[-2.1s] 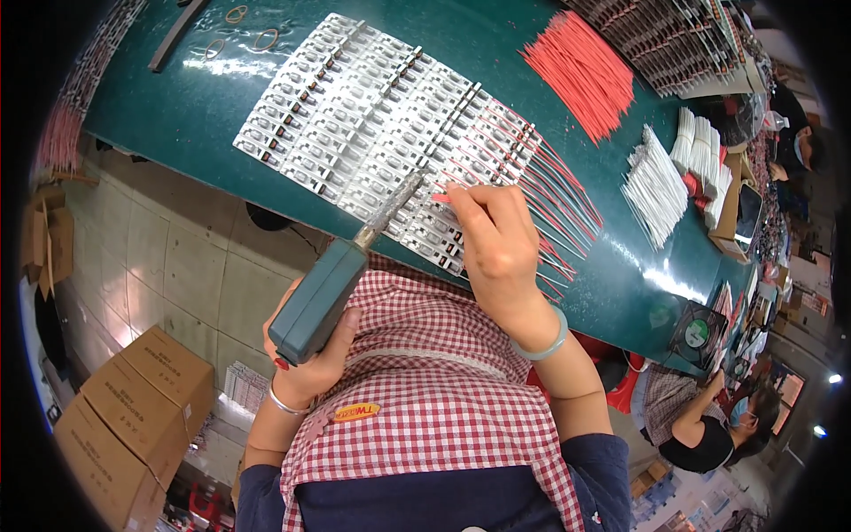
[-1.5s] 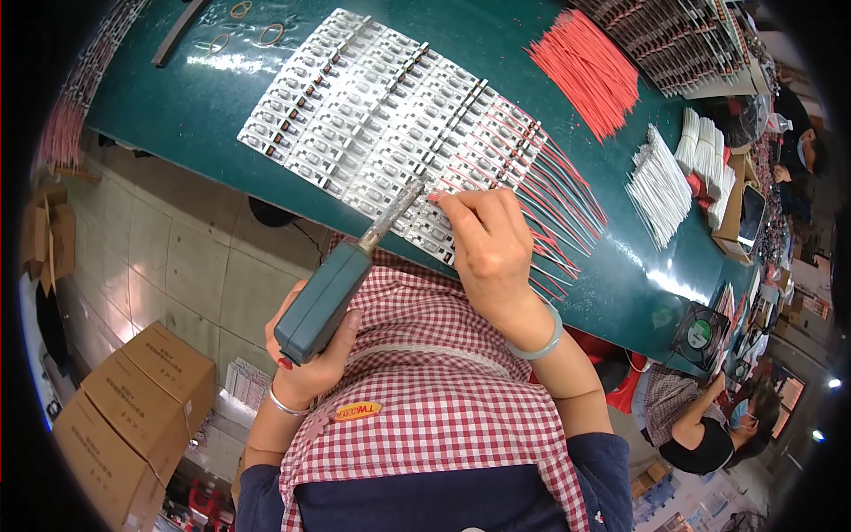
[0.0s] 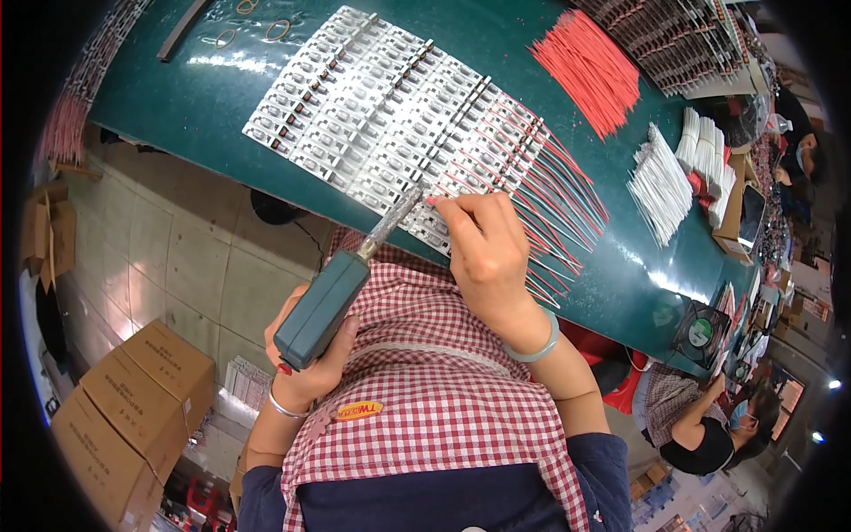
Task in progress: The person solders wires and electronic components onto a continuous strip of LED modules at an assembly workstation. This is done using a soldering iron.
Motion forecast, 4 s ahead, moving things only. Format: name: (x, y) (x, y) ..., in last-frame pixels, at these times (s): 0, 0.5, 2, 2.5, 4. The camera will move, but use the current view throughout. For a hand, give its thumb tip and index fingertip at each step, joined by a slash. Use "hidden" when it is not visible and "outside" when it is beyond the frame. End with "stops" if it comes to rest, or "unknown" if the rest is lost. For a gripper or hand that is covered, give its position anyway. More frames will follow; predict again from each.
dark green soldering gun: (334, 291) (339, 294) (334, 302) (323, 310) (328, 314)
small bunch of red wires: (432, 201) (432, 201) (425, 211) (425, 210) (422, 219)
left hand: (351, 324)/(341, 304) (352, 324)/(343, 306) (344, 332)/(336, 313) (340, 336)/(331, 321) (340, 339)/(331, 325)
right hand: (453, 221)/(444, 202) (446, 223)/(443, 201) (447, 232)/(435, 211) (447, 229)/(436, 209) (444, 241)/(433, 219)

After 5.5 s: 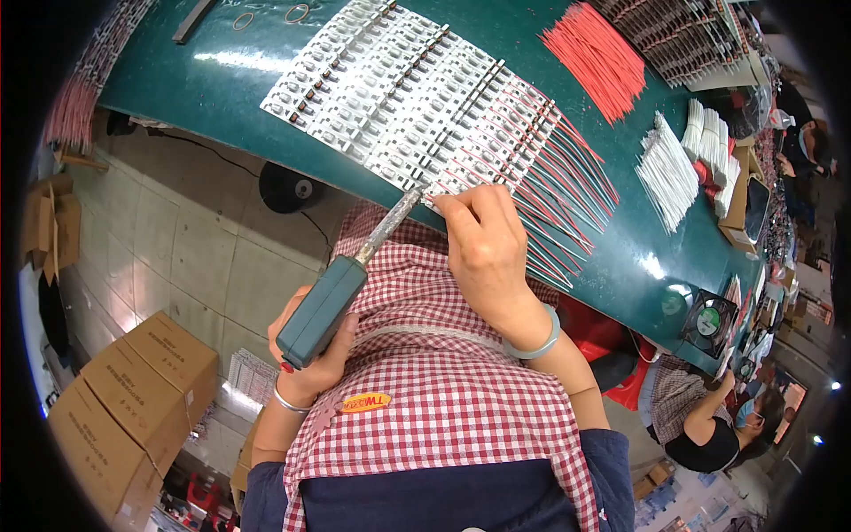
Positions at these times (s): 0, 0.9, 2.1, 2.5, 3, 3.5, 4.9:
dark green soldering gun: (332, 294) (242, 270) (173, 106) (179, 138) (192, 142) (181, 164) (300, 139)
small bunch of white wires: hidden hidden hidden hidden (648, 187) (602, 114) (592, 148)
left hand: (347, 322)/(339, 305) (283, 284)/(260, 260) (203, 118)/(202, 103) (206, 154)/(210, 140) (210, 171)/(213, 154) (228, 189)/(221, 165) (339, 188)/(310, 141)
right hand: (453, 220)/(444, 198) (454, 221)/(441, 201) (586, 77)/(587, 64) (642, 194)/(651, 179) (642, 189)/(643, 176) (621, 136)/(617, 119) (520, 136)/(515, 118)

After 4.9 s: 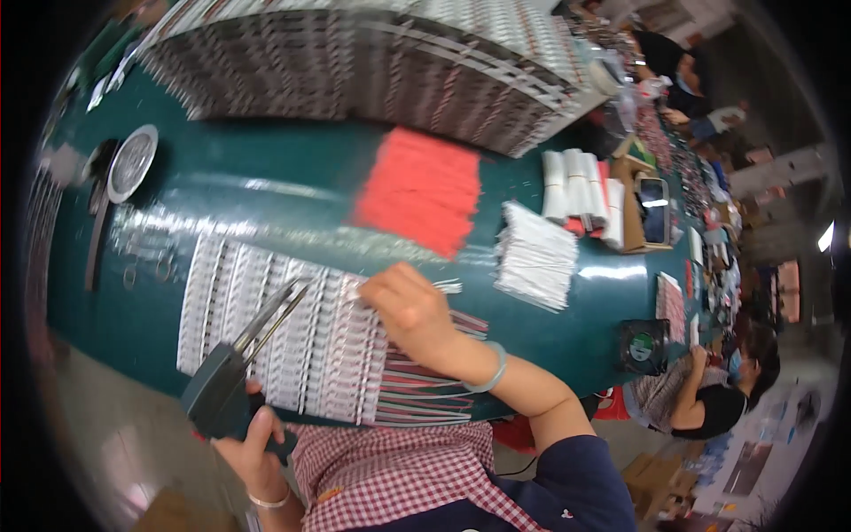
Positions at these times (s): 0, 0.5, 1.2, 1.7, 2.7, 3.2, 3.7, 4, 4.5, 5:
dark green soldering gun: (222, 379) (279, 378) (250, 366) (245, 367) (275, 374) (293, 375) (304, 374) (316, 378) (300, 390) (314, 380)
small bunch of white wires: (445, 286) (442, 297) (483, 241) (458, 233) (441, 290) stops
left hand: (262, 409)/(229, 373) (305, 407)/(285, 388) (282, 391)/(258, 368) (276, 391)/(255, 371) (299, 398)/(280, 379) (312, 398)/(298, 383) (317, 398)/(308, 387) (322, 400)/(310, 388) (315, 409)/(304, 396) (323, 402)/(312, 391)
right hand: (380, 304)/(367, 296) (380, 310)/(362, 290) (406, 266)/(401, 249) (396, 267)/(399, 257) (375, 308)/(360, 292) (379, 306)/(364, 285) stops

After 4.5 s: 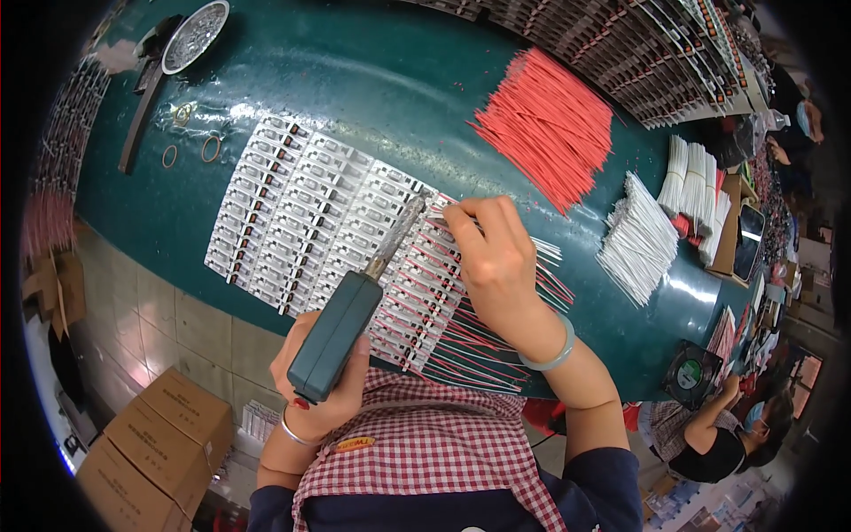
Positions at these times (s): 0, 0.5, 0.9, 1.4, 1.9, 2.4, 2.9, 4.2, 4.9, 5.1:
dark green soldering gun: (346, 318) (366, 310) (341, 318) (342, 321) (352, 319) (348, 327) (343, 334) (334, 344) (348, 344) (342, 347)
small bunch of white wires: (544, 249) (543, 248) (544, 249) (541, 252) (537, 251) (538, 252) (539, 270) (532, 285) stops
left hand: (357, 343)/(349, 327) (369, 337)/(361, 324) (357, 342)/(348, 330) (356, 349)/(346, 327) (362, 346)/(352, 330) (360, 347)/(350, 336) (356, 354)/(345, 338) (347, 361)/(339, 347) (354, 365)/(341, 354) (352, 364)/(342, 353)
right hand: (463, 240)/(454, 210) (465, 238)/(454, 208) (464, 240)/(455, 207) (456, 246)/(451, 218) (455, 247)/(449, 219) (456, 246)/(448, 218) (455, 261)/(446, 230) (447, 270)/(438, 240) stops

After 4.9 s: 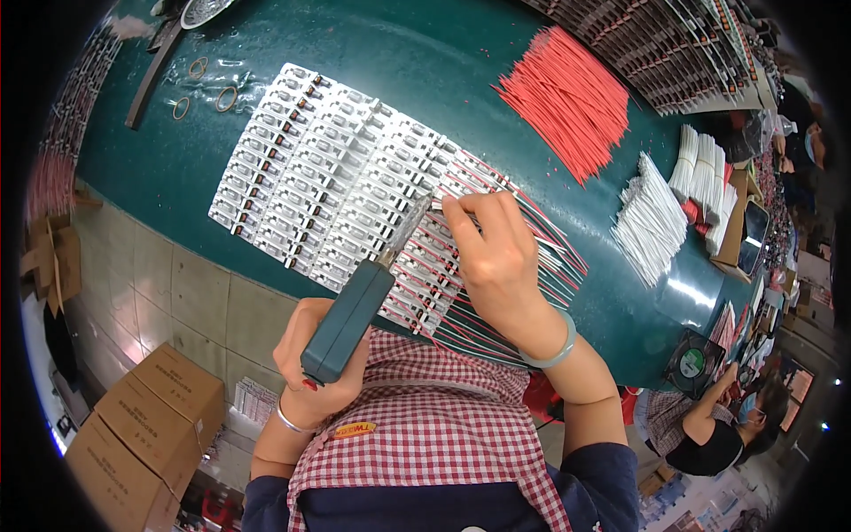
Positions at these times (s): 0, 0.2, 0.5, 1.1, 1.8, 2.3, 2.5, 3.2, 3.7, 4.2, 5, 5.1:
dark green soldering gun: (355, 306) (348, 309) (338, 314) (347, 316) (327, 324) (333, 327) (339, 325) (328, 335) (328, 336) (340, 331) (323, 335) (324, 338)
small bunch of white wires: (545, 247) (544, 247) (545, 247) (538, 259) (537, 254) (534, 266) (533, 267) (530, 253) (528, 279) stops
left hand: (359, 329)/(347, 315) (358, 328)/(349, 314) (351, 334)/(344, 318) (352, 336)/(343, 319) (341, 344)/(335, 327) (343, 343)/(332, 325) (348, 344)/(338, 328) (342, 347)/(335, 335) (341, 348)/(333, 334) (345, 353)/(339, 339) (339, 355)/(327, 336) (338, 357)/(328, 338)
right hand: (460, 234)/(455, 201) (459, 232)/(453, 201) (459, 228)/(455, 202) (464, 245)/(442, 210) (451, 239)/(447, 211) (455, 250)/(438, 223) (452, 252)/(437, 223) (443, 252)/(438, 224) (444, 261)/(433, 236) stops

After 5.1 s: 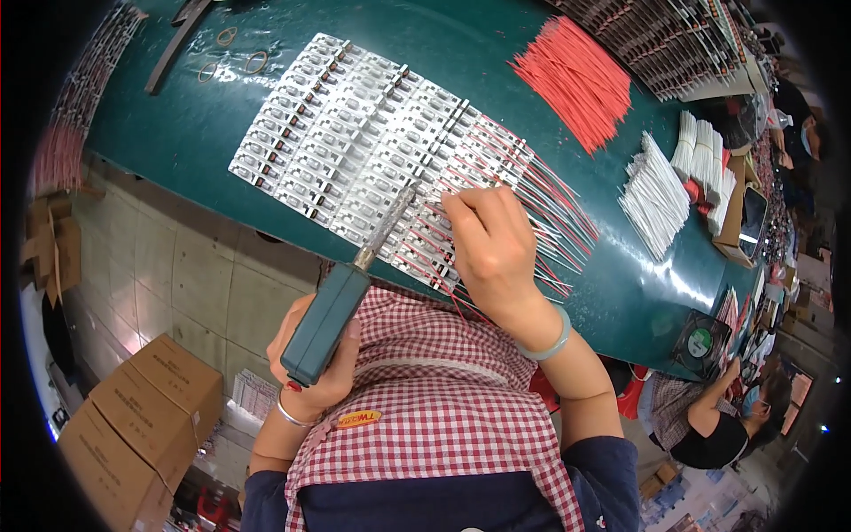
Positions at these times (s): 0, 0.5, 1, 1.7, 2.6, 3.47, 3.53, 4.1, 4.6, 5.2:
dark green soldering gun: (334, 306) (350, 305) (321, 315) (344, 316) (330, 323) (348, 319) (347, 320) (351, 318) (331, 327) (339, 326)
small bunch of white wires: (540, 239) (535, 248) (532, 244) (529, 256) (529, 256) (527, 263) (527, 263) (526, 264) (525, 264) (520, 273)
left hand: (348, 327)/(338, 305) (355, 327)/(348, 310) (346, 333)/(337, 321) (354, 333)/(346, 316) (347, 341)/(337, 323) (353, 340)/(342, 326) stops
right hand: (455, 227)/(451, 199) (454, 229)/(443, 204) (456, 227)/(443, 205) (449, 239)/(439, 213) (449, 236)/(438, 212) (446, 246)/(438, 222) (447, 246)/(439, 222) (445, 245)/(438, 222) (447, 237)/(437, 220) (438, 250)/(432, 230)

